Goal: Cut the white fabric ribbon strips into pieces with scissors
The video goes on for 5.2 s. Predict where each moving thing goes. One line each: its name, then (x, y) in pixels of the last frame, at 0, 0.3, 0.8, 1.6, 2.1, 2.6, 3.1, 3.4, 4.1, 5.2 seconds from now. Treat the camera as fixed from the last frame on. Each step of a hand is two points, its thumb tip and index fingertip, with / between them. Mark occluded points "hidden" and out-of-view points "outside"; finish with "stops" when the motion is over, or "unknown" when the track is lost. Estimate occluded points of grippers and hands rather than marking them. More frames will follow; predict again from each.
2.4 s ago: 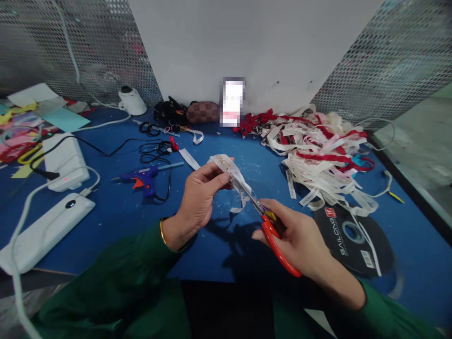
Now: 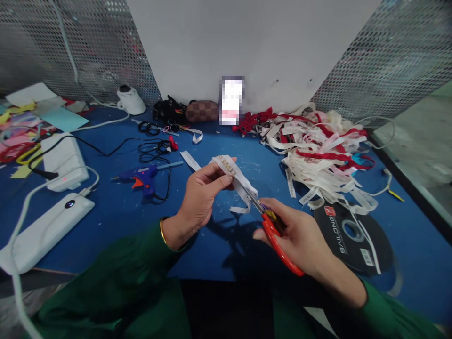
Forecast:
left hand: (237, 176)/(236, 161) (239, 179)/(238, 163) (228, 168)/(235, 160) (239, 179)/(237, 163) (236, 175)/(236, 162) (235, 174)/(233, 161) (240, 179)/(240, 165) (239, 179)/(238, 163) (233, 171)/(231, 160) (238, 176)/(235, 162)

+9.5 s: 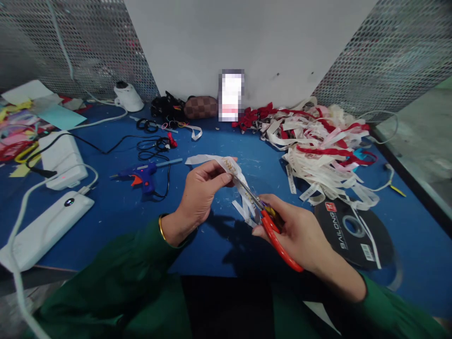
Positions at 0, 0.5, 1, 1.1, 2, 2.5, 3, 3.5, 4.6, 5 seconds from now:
left hand: (237, 174)/(236, 161) (238, 176)/(238, 161) (233, 171)/(236, 159) (227, 165)/(234, 158) (237, 172)/(236, 157) (239, 177)/(240, 159) (239, 177)/(239, 159) (237, 173)/(238, 160) (239, 177)/(239, 158) (234, 168)/(238, 160)

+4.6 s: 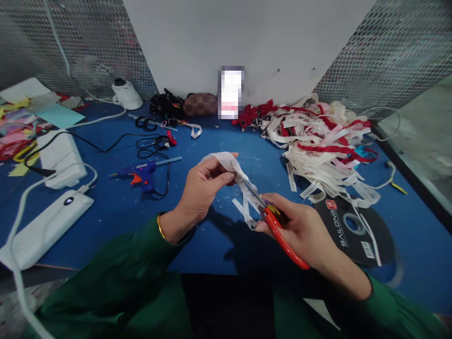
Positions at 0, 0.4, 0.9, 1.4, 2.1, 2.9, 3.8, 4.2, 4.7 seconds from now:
left hand: (239, 175)/(239, 156) (234, 166)/(238, 158) (235, 170)/(236, 158) (240, 176)/(240, 157) (230, 165)/(234, 155) (239, 174)/(239, 156) (236, 171)/(236, 155) (239, 176)/(239, 159) (239, 175)/(239, 159)

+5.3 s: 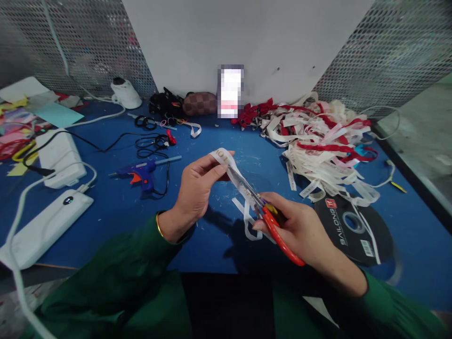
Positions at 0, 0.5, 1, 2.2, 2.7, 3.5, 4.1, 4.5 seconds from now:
left hand: (231, 164)/(233, 154) (238, 174)/(236, 154) (239, 173)/(237, 155) (238, 173)/(238, 157) (235, 169)/(236, 156) (238, 174)/(240, 159) (236, 171)/(238, 157) (231, 166)/(232, 152)

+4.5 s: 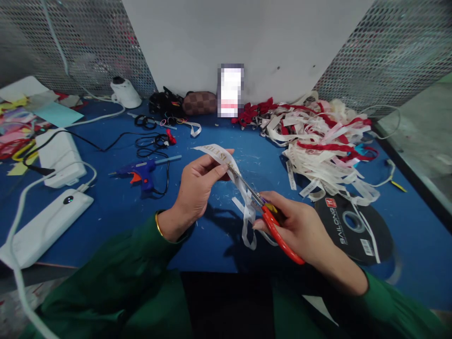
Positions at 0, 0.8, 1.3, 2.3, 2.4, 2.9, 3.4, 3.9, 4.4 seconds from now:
left hand: (231, 165)/(232, 151) (236, 170)/(237, 156) (232, 166)/(234, 154) (235, 168)/(238, 158) (231, 165)/(235, 156) (233, 167)/(234, 153) (237, 171)/(237, 156) (232, 165)/(234, 153) (238, 174)/(239, 157)

